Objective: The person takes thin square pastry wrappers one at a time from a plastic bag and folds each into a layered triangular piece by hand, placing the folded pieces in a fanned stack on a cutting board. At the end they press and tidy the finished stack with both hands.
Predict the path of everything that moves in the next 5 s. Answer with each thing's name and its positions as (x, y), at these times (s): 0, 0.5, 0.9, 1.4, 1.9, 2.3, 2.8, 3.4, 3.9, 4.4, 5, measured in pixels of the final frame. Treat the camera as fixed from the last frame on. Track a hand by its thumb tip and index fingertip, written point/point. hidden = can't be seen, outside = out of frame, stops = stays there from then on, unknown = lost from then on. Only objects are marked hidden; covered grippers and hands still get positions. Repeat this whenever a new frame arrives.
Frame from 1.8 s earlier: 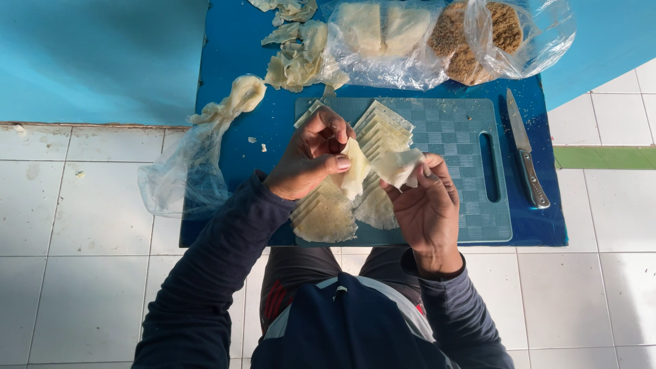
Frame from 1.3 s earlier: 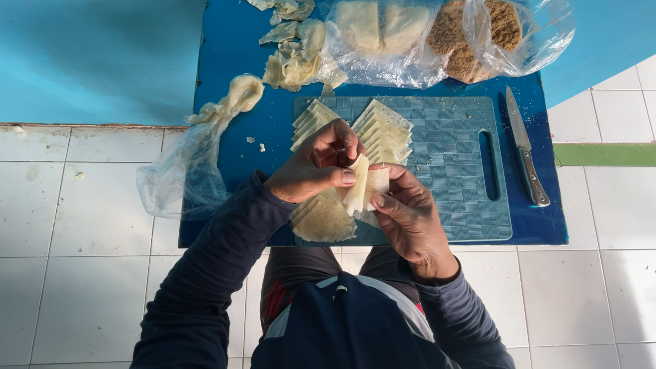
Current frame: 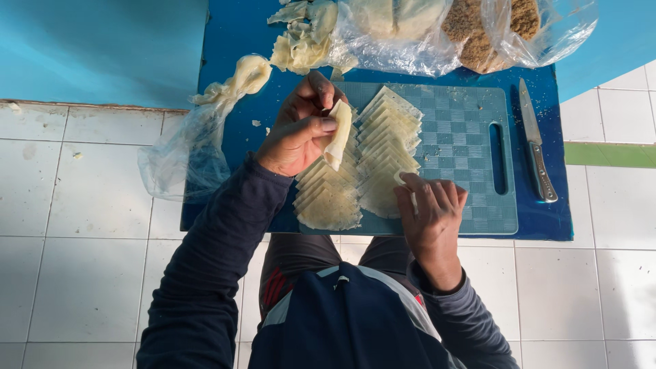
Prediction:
thin pale pastry wrapper: (396, 187) (387, 192) (385, 193) (387, 198) (387, 198) (387, 198) (387, 198) hidden hidden hidden hidden
thin pale pastry wrapper: hidden hidden hidden hidden hidden (410, 167) (465, 171) (392, 197) (393, 200) (387, 207) (387, 207)
small bunch of pastry wrappers: (338, 134) (343, 137) (344, 138) (345, 138) (374, 164) (377, 168) (356, 142) (355, 137) (355, 138) (372, 156) (393, 165)
left hand: (332, 127)/(321, 102) (335, 131)/(325, 107) (337, 131)/(327, 107) (340, 132)/(327, 109) (366, 169)/(364, 138) (370, 167)/(372, 142) (356, 140)/(350, 120) (354, 134)/(347, 115) (355, 135)/(348, 115) (368, 154)/(368, 137) (375, 171)/(386, 149)
right hand: (397, 188)/(404, 176) (378, 202)/(397, 183) (373, 212)/(401, 183) (417, 208)/(423, 199) (367, 197)/(387, 168) (428, 172)/(421, 164) (472, 175)/(476, 167) (385, 212)/(386, 203) (377, 224)/(378, 209) (369, 204)/(399, 175) (379, 183)/(394, 169)

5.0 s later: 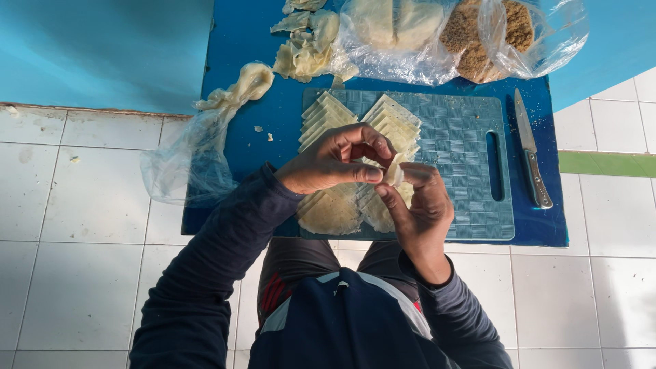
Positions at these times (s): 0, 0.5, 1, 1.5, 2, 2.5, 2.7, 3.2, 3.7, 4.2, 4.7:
thin pale pastry wrapper: hidden hidden (401, 175) (425, 174) (407, 196) (390, 218) stops
small bunch of pastry wrappers: (393, 171) (386, 172) (377, 176) (385, 173) (358, 148) (355, 144) (356, 144) (350, 123) (369, 283) (352, 255) (333, 221)
left hand: (375, 177)/(386, 156) (374, 178)/(381, 159) (375, 178)/(373, 159) (367, 162)/(361, 152) (356, 143)/(360, 134) (354, 136)/(357, 125) (355, 137)/(356, 127) (335, 109)/(333, 95) (359, 275)/(358, 265) (340, 256)/(332, 243) (326, 225)/(318, 215)
right hand: (378, 189)/(393, 175) (384, 194)/(387, 181) (414, 180)/(407, 169) (437, 180)/(432, 170) (421, 210)/(421, 206) (383, 236)/(381, 220) (383, 239)/(379, 221) (392, 236)/(406, 208) (387, 259)/(378, 232) (367, 253)/(367, 219) (347, 216)/(351, 189)

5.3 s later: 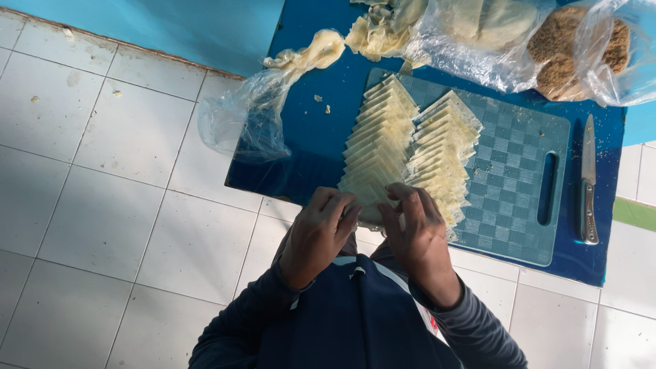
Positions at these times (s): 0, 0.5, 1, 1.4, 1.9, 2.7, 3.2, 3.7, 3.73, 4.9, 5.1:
twisted clear plastic bag with pale paste: (261, 96) (250, 94) (252, 87) (272, 93) (272, 96) (271, 94) (266, 90) (272, 97) stops
left hand: (359, 213)/(351, 198) (345, 64)/(329, 14) (333, 56)/(331, 31) (374, 73)/(368, 43) (368, 81)/(365, 58) (366, 68)/(362, 57) (356, 63)/(354, 25) (359, 174)/(359, 137) stops
right hand: (382, 206)/(392, 188) (496, 206)/(510, 191) (496, 187)/(503, 172) (425, 118)/(416, 87) (397, 98)/(387, 68) (403, 97)/(389, 81) (419, 180)/(397, 163) (405, 217)/(370, 190) (403, 217)/(370, 190) (385, 212)/(362, 191) (385, 203)/(368, 176)

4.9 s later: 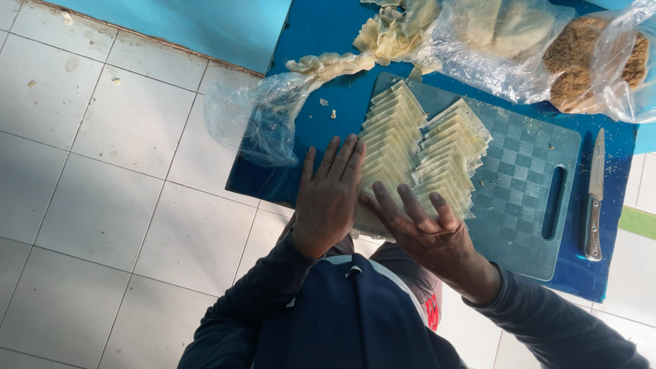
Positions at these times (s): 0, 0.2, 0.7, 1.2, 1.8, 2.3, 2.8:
left hand: (358, 178)/(360, 145) (359, 179)/(360, 145) (360, 179)/(368, 146) (365, 153)/(367, 134) (368, 146)/(378, 115) (370, 147)/(379, 118) (373, 146)/(383, 115)
right hand: (387, 217)/(365, 196) (387, 208)/(371, 181) (414, 175)/(380, 156) (431, 165)/(380, 150) (445, 151)/(403, 129) (376, 181)/(392, 129) (400, 182)/(404, 139)

